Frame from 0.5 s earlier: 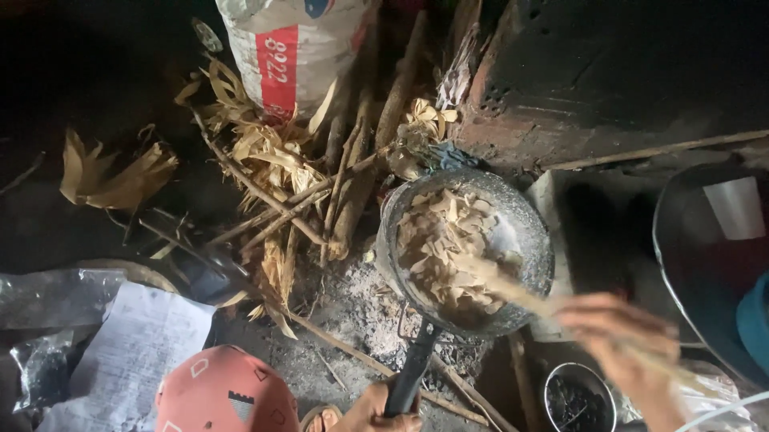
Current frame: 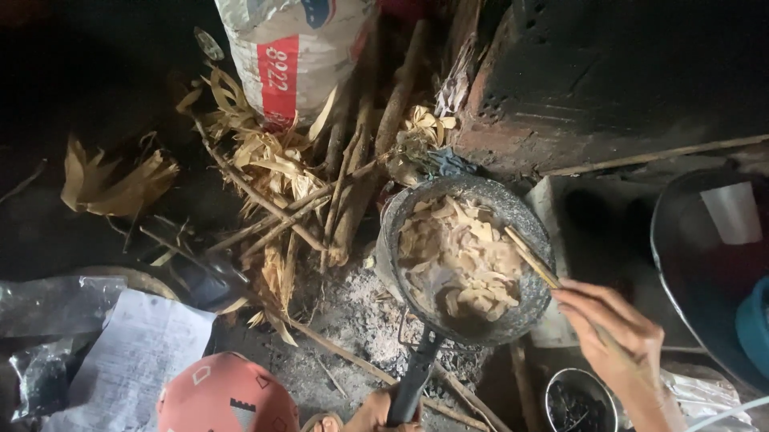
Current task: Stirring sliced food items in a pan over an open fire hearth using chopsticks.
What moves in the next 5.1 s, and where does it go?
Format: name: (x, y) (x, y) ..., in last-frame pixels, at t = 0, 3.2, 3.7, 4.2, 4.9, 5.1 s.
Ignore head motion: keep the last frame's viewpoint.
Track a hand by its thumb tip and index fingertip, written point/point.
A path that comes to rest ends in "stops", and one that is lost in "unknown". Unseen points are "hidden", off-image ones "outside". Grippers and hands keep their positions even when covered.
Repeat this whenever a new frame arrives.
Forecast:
speckled frying pan with food slices: (471, 260) (469, 260) (465, 256) (468, 258) (462, 255) (456, 255)
pair of long wooden chopsticks: (574, 300) (596, 278) (545, 325) (569, 299) (569, 306) (568, 328)
left hand: (418, 398)/(419, 407) (425, 423)/(421, 419) (422, 423)/(418, 421) (424, 428)/(417, 424) (426, 421)/(423, 414) (423, 420)/(421, 415)
right hand: (558, 308)/(558, 295) (583, 275)/(570, 267) (536, 324)/(521, 315) (553, 298)/(545, 289) (558, 298)/(548, 288) (543, 314)/(535, 309)

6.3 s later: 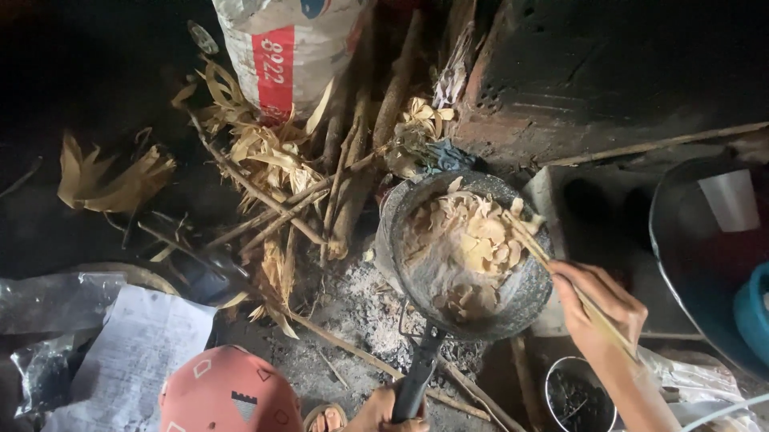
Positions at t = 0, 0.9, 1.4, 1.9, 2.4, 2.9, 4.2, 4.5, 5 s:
speckled frying pan with food slices: (472, 256) (465, 252) (464, 248) (470, 252) (458, 250) (459, 224) (467, 240) (465, 242) (452, 240)
pair of long wooden chopsticks: (571, 286) (563, 292) (535, 326) (544, 311) (656, 271) (676, 284) (506, 301) (540, 285) (508, 325)
left hand: (428, 409)/(428, 403) (420, 403)/(420, 407) (425, 418)/(422, 411) (428, 418)/(427, 416) (424, 406)/(419, 401) (418, 382)/(408, 380) (442, 404)/(435, 404) (441, 408)/(436, 403) (434, 402)/(427, 404)
right hand: (558, 275)/(548, 267) (544, 284)/(538, 273) (518, 318)/(508, 308) (515, 314)/(500, 290) (673, 269)/(657, 261) (684, 273)/(663, 263) (488, 297)/(488, 277) (528, 267)/(525, 256) (493, 313)/(483, 301)

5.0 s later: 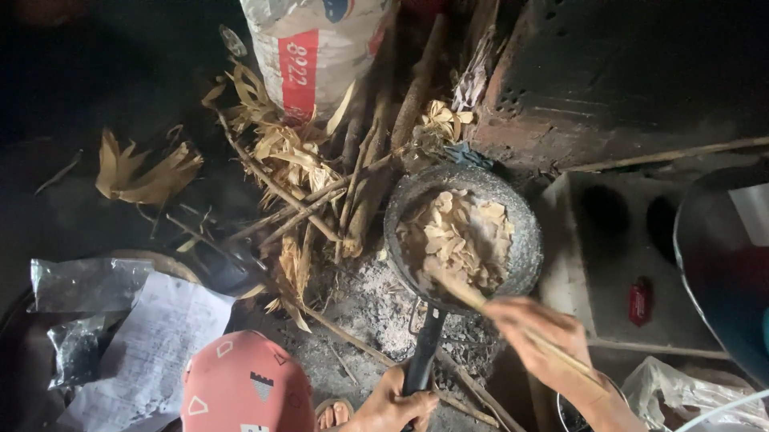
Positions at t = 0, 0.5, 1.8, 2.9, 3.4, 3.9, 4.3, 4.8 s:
speckled frying pan with food slices: (464, 239) (472, 244) (473, 241) (484, 250) (487, 250) (479, 246) (483, 249) (473, 244)
pair of long wooden chopsticks: (517, 325) (545, 287) (576, 318) (495, 296) (550, 297) (479, 308) (551, 284) (557, 315)
left hand: (439, 397)/(432, 400) (441, 403)/(435, 404) (434, 405)/(428, 400) (437, 414)/(434, 410) (440, 418)/(439, 410) (439, 415)/(440, 406) (438, 417)/(438, 407) (434, 408)/(419, 408)
right hand: (502, 313)/(493, 300) (533, 277)/(529, 265) (562, 316)/(544, 305) (487, 298)/(479, 284) (534, 278)/(532, 266) (471, 305)/(460, 292) (537, 273)/(536, 264) (533, 315)/(529, 298)

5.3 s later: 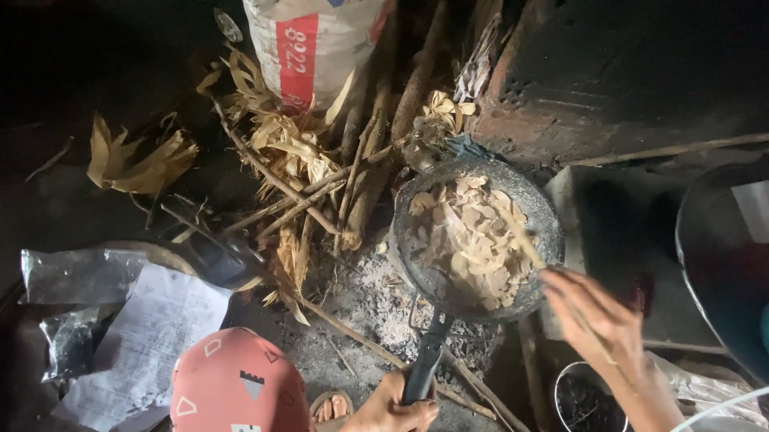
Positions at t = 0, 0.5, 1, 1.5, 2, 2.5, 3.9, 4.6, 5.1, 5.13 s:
speckled frying pan with food slices: (479, 240) (474, 238) (481, 239) (478, 213) (480, 237) (483, 226) (481, 228) (491, 236) stops
pair of long wooden chopsticks: (556, 288) (546, 341) (563, 277) (607, 297) (644, 300) (666, 303) (594, 295) (603, 281) (600, 268) (600, 268)
left hand: (437, 410)/(434, 405) (437, 405)/(422, 403) (438, 411)/(433, 405) (457, 370)/(444, 379) (453, 388)/(443, 386) (451, 372)/(441, 379) (454, 396)/(450, 396) (465, 410)/(464, 402) (464, 411)/(467, 389) (464, 412)/(467, 387)
right hand: (543, 293)/(544, 278) (524, 345)/(512, 326) (552, 281)/(552, 267) (599, 279)/(590, 277) (642, 284)/(629, 277) (661, 288)/(648, 278) (578, 281)/(573, 272) (589, 279)/(582, 267) (584, 262)/(583, 251) (583, 262)/(582, 249)

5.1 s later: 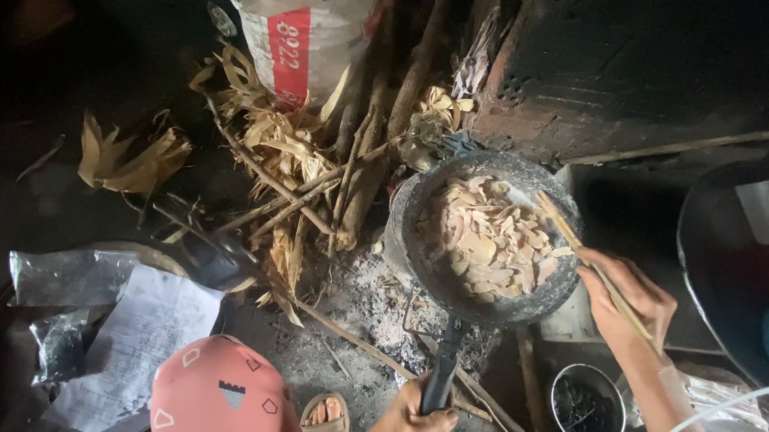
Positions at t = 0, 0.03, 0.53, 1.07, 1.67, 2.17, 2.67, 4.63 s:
speckled frying pan with food slices: (493, 239) (493, 238) (485, 237) (494, 244) (497, 248) (525, 263) (520, 263) (488, 253)
pair of long wooden chopsticks: (598, 274) (599, 274) (614, 302) (625, 293) (555, 315) (642, 293) (604, 306) (569, 294)
left hand: (457, 418)/(461, 394) (457, 419)/(461, 392) (431, 414)/(439, 402) (457, 420)/(449, 412) (452, 428)/(449, 410) outside/(447, 403) outside/(444, 402) (441, 427)/(438, 415)
right hand: (582, 267)/(581, 255) (581, 267)/(580, 254) (595, 293)/(591, 281) (619, 282)/(609, 274) (534, 311)/(520, 295) (639, 284)/(637, 276) (591, 296)/(579, 287) (550, 282)/(541, 277)

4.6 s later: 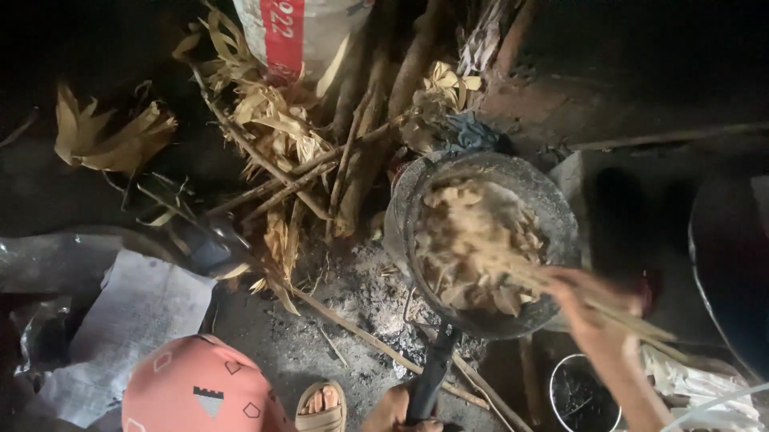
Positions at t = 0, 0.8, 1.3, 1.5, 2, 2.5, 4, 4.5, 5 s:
speckled frying pan with food slices: (489, 246) (516, 172) (491, 179) (475, 201) (491, 190) (482, 203) (473, 195) (472, 205) (476, 203)
pair of long wooden chopsticks: (577, 296) (716, 310) (723, 320) (718, 314) (701, 317) (603, 281) (580, 247) (537, 228) (599, 241)
left hand: (435, 424)/(433, 410) (449, 361)/(438, 356) (438, 362)/(431, 354) (439, 355)/(437, 355) (451, 359)/(446, 360) (448, 371)/(445, 367) (454, 356)/(441, 364) (451, 361)/(437, 369) (453, 360)/(431, 377)
right hand: (557, 283)/(547, 277) (725, 294)/(700, 285) (733, 298)/(707, 290) (736, 297)/(711, 288) (697, 301)/(680, 292) (581, 271)/(577, 257) (565, 237)/(560, 229) (520, 220)/(512, 210) (579, 235)/(579, 226)

